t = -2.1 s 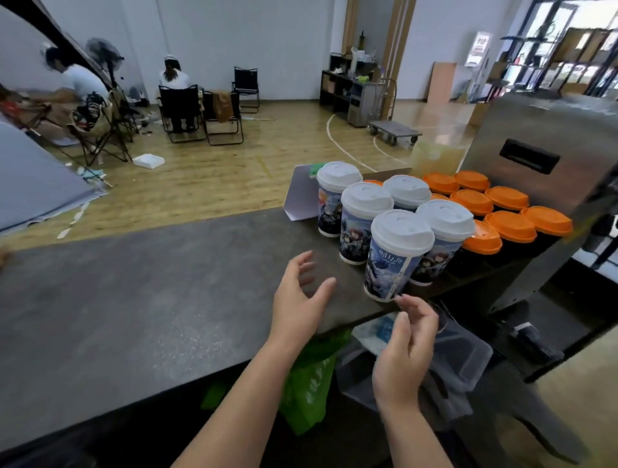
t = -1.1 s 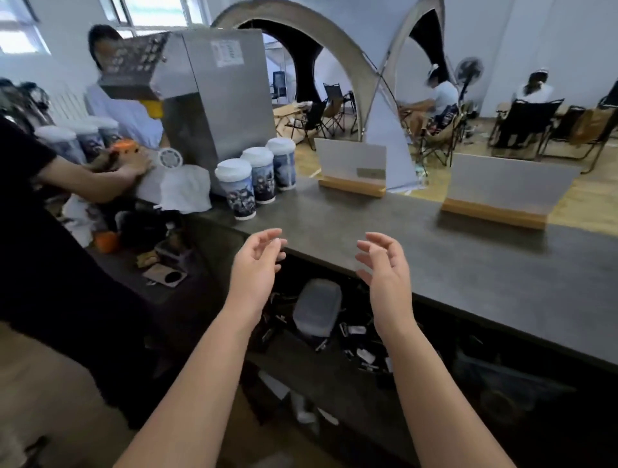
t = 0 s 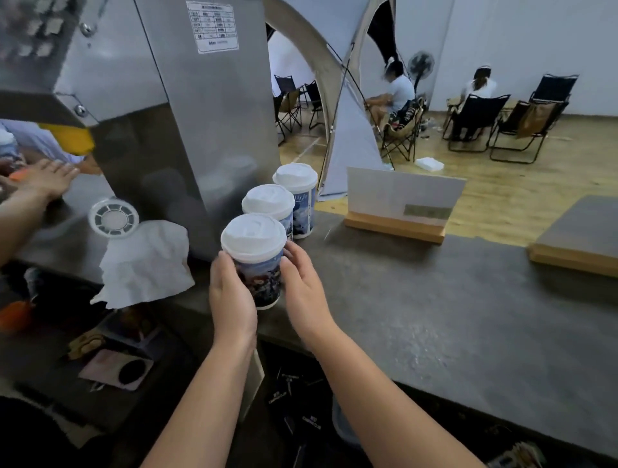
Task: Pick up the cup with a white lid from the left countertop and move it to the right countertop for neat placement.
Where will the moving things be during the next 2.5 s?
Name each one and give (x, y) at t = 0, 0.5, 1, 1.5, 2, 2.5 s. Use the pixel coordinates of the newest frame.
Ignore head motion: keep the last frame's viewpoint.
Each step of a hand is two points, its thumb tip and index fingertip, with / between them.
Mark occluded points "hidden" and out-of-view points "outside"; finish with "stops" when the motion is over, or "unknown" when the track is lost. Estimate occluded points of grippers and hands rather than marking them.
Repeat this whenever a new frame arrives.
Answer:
blue printed cup with white lid: (256, 262) (412, 261) (418, 268) (419, 261) stops
left hand: (221, 252)/(238, 244) (393, 244)/(399, 239) (381, 232)/(383, 219) (393, 230)/(411, 220) (400, 232)/(411, 224) (420, 231)/(416, 218)
right hand: (282, 258)/(279, 238) (445, 258)/(438, 243) (470, 250)/(465, 232) (452, 239)/(439, 225) (450, 241)/(439, 231) (435, 235)/(439, 226)

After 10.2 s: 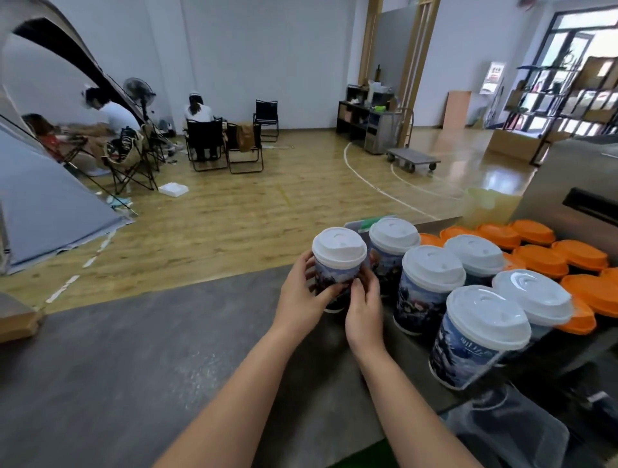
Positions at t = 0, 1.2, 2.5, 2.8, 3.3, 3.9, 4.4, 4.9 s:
right hand: (356, 280)/(360, 259) outside unknown

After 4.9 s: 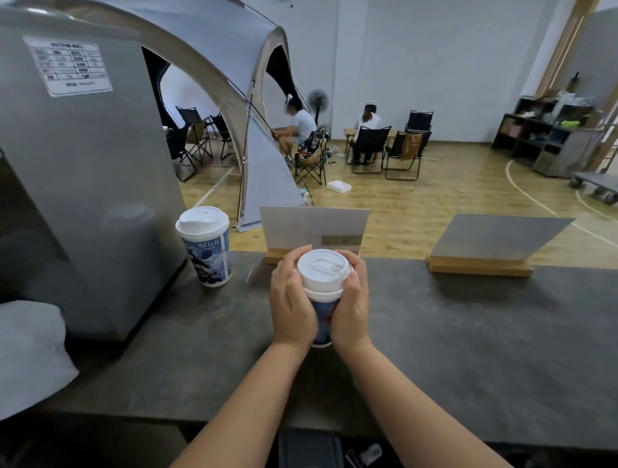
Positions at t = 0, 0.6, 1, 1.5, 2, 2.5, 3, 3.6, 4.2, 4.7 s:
blue printed cup with white lid: (323, 292) (325, 278) (326, 296) (322, 299) (322, 275) (324, 282) (323, 300) (321, 287) (325, 292) (324, 298)
left hand: (292, 267)/(308, 248) (295, 271)/(310, 256) (305, 270)/(311, 256) (296, 271)/(313, 252) (304, 270)/(312, 254) (304, 269)/(313, 256) (292, 276)/(297, 276) (302, 270)/(318, 257) (304, 268)/(316, 256) (327, 281)/(314, 252)
right hand: (347, 265)/(333, 254) (349, 272)/(336, 258) (356, 260)/(347, 257) (345, 265)/(333, 256) stops

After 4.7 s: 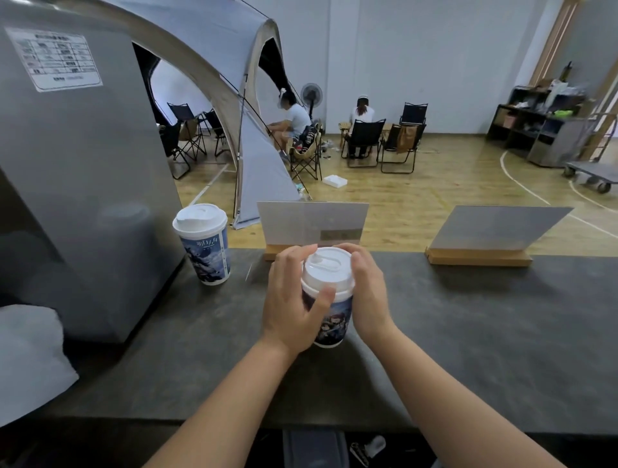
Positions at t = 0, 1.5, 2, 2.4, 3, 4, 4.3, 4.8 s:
blue printed cup with white lid: (328, 294) (444, 324) outside outside outside outside outside hidden
left hand: (329, 276)/(315, 247) (482, 349)/(459, 293) outside outside outside outside outside (368, 432)/(380, 407)
right hand: (351, 257)/(333, 253) (524, 306)/(479, 290) outside outside outside outside outside (517, 333)/(502, 333)

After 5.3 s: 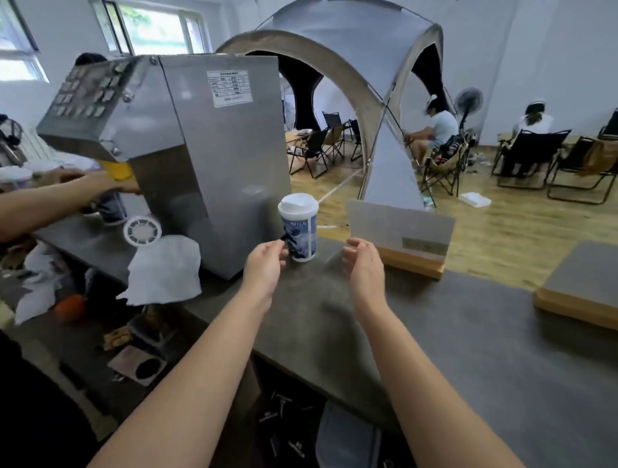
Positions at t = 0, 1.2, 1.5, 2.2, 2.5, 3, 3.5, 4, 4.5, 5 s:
blue printed cup with white lid: (299, 228) (374, 295) (374, 293) (377, 295) (370, 294) (371, 294) (370, 300) (374, 296) (373, 296) (373, 286)
left hand: (278, 241)/(287, 244) (350, 266)/(360, 257) (348, 264)/(366, 251) (364, 265)/(367, 256) (367, 265)/(365, 256) (364, 266)/(366, 259) (348, 261)/(369, 247) (346, 264)/(367, 256) (348, 265)/(367, 256) (358, 269)/(357, 260)
right hand: (360, 245)/(344, 242) (397, 276)/(400, 258) (396, 270)/(390, 259) (396, 271)/(390, 259) (378, 270)/(392, 263) (375, 272)/(393, 265) (400, 271)/(391, 265) (394, 273)/(389, 264) (396, 276)/(390, 265) (409, 275)/(393, 262)

